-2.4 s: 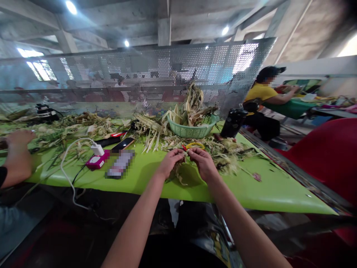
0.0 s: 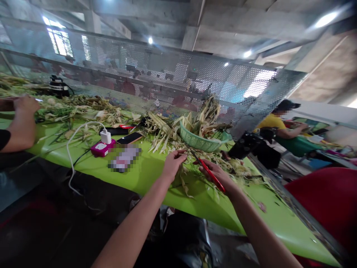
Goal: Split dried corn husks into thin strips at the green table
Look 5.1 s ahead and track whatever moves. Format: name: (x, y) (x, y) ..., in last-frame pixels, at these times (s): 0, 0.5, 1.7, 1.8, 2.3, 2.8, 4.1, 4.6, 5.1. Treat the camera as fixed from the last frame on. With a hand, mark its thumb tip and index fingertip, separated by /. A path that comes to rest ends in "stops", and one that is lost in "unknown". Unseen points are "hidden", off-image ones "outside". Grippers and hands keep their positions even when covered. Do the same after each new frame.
scissors with red and yellow handles: (207, 169) (207, 168) (211, 166) (212, 166) (213, 168) (213, 168) (214, 173) stops
small frayed corn husk piece: (184, 165) (183, 166) (183, 167) (184, 167) (184, 167) (184, 167) (186, 168) (189, 171) (191, 171)
left hand: (188, 155)/(187, 152) (187, 155)/(186, 153) (186, 156)/(188, 154) (186, 157)/(188, 154) (187, 158)/(189, 155) (187, 157)/(189, 155) (191, 157)/(187, 156) (194, 160)/(191, 161) (196, 165)/(192, 162)
right hand: (198, 168)/(194, 165) (198, 171)/(195, 166) (207, 168)/(201, 160) (207, 169)/(201, 160) (207, 169)/(199, 163) (207, 169)/(200, 165) (192, 156)/(190, 157) (197, 158)/(196, 159) (198, 159)/(198, 162)

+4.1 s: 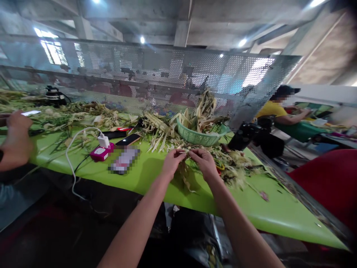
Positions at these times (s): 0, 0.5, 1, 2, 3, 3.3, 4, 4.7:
left hand: (188, 153)/(185, 152) (192, 156)/(189, 156) (194, 160)/(190, 157) (191, 160)/(190, 161) (190, 159)/(189, 159) (187, 153)/(186, 156) (190, 157)/(189, 157) (191, 156)/(189, 158)
right hand: (189, 151)/(188, 153) (194, 153)/(193, 155) (195, 154)/(196, 158) (193, 156)/(194, 159) (134, 160)/(132, 159) (181, 144)/(183, 140) (193, 151)/(194, 157) (193, 151)/(196, 157)

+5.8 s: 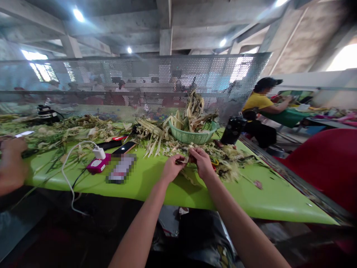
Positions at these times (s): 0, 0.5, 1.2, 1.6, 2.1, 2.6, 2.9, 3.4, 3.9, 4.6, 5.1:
small frayed corn husk piece: (186, 164) (185, 162) (182, 156) (185, 162) (184, 159) (180, 158) (178, 156) (155, 131) hidden hidden hidden
left hand: (187, 164)/(188, 162) (183, 161)/(182, 159) (173, 155)/(173, 149) (186, 159)/(184, 158) (182, 158)/(181, 153) (177, 152)/(175, 151) (176, 148)/(174, 150) (156, 125)/(155, 128) (151, 111)/(151, 111) (158, 141)/(152, 137) (155, 140)/(155, 140)
right hand: (190, 149)/(192, 154) (200, 145)/(200, 149) (200, 145)/(201, 149) (188, 150)/(189, 153) (186, 152)/(185, 156) (180, 156)/(181, 158) (180, 158)/(181, 159) (198, 172)/(193, 170) (198, 161)/(192, 162) (183, 166)/(183, 170) (182, 166)/(181, 170)

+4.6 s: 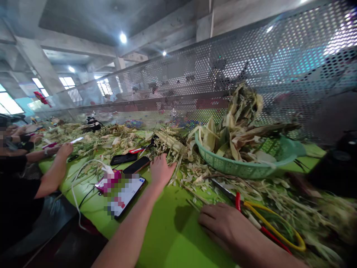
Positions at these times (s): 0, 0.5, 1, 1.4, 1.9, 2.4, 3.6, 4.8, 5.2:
narrow bunch of corn husk strips: hidden (165, 155) (156, 154) (158, 153) (216, 185) (227, 177) (226, 176) (201, 188) (175, 172)
thin corn husk strip: hidden hidden hidden hidden (166, 170) (169, 166) (209, 186) hidden hidden
left hand: (175, 163)/(168, 156) (171, 161)/(170, 162) (163, 153)/(163, 151) (167, 154)/(170, 156) (229, 194)/(243, 200) (168, 168)/(166, 167) (201, 189)/(200, 188) (205, 182)/(212, 190) (180, 165)/(184, 173)
right hand: (205, 222)/(206, 232) (205, 222)/(203, 229) (203, 219)/(202, 227) (206, 217)/(198, 217) (211, 198)/(204, 196) (221, 191)/(215, 193) (220, 187)/(218, 186) (208, 202)/(205, 222) (220, 187)/(218, 200)

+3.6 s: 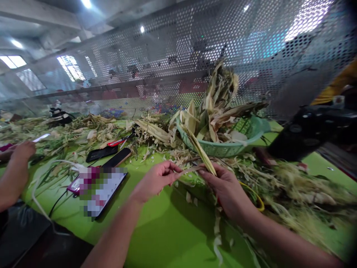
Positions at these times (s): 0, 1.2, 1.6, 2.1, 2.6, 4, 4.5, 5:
narrow bunch of corn husk strips: (204, 158) (181, 174) (155, 161) (158, 153) (158, 153) (157, 148) (161, 149) (157, 150)
broad yellow-green corn husk: hidden hidden hidden hidden (207, 112) (170, 146) (170, 147) (168, 153)
left hand: (181, 174)/(181, 173) (184, 167)/(192, 173) (160, 153)/(165, 161) (166, 156)/(171, 165) (165, 154)/(172, 164) (169, 156)/(170, 157) (172, 157)/(174, 160) (172, 159)/(171, 160)
right hand: (199, 169)/(197, 168) (187, 186)/(185, 205) (198, 171)/(197, 182) (201, 141)/(192, 139) (207, 120)/(208, 115) (182, 170)/(179, 157) (181, 168)/(179, 161) (175, 164)/(176, 157)

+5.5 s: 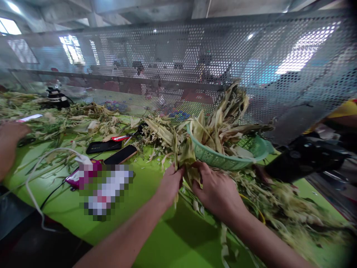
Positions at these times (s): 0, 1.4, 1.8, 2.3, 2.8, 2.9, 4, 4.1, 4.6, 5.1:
narrow bunch of corn husk strips: (176, 153) (180, 151) (180, 149) (178, 149) (171, 148) (173, 148) (165, 148) (165, 148) (169, 149) (171, 149)
broad yellow-green corn husk: (188, 156) (189, 156) (192, 157) (192, 158) (186, 156) (187, 155) (179, 156) (179, 156) (183, 155) (187, 155)
left hand: (189, 167)/(188, 167) (192, 176)/(188, 168) (195, 175)/(189, 166) (191, 174)/(186, 164) (186, 170)/(182, 161) (187, 170)/(183, 161) (184, 166)/(182, 161) (185, 167)/(183, 163) (191, 173)/(188, 167) (190, 173)/(188, 169)
right hand: (198, 179)/(194, 166) (191, 172)/(198, 172) (199, 177)/(195, 172) (198, 177)/(193, 171) (198, 172)/(196, 167) (194, 172)/(194, 170) (192, 175)/(192, 178) (192, 174)/(192, 180) (193, 173)/(193, 175) (194, 176)/(193, 177)

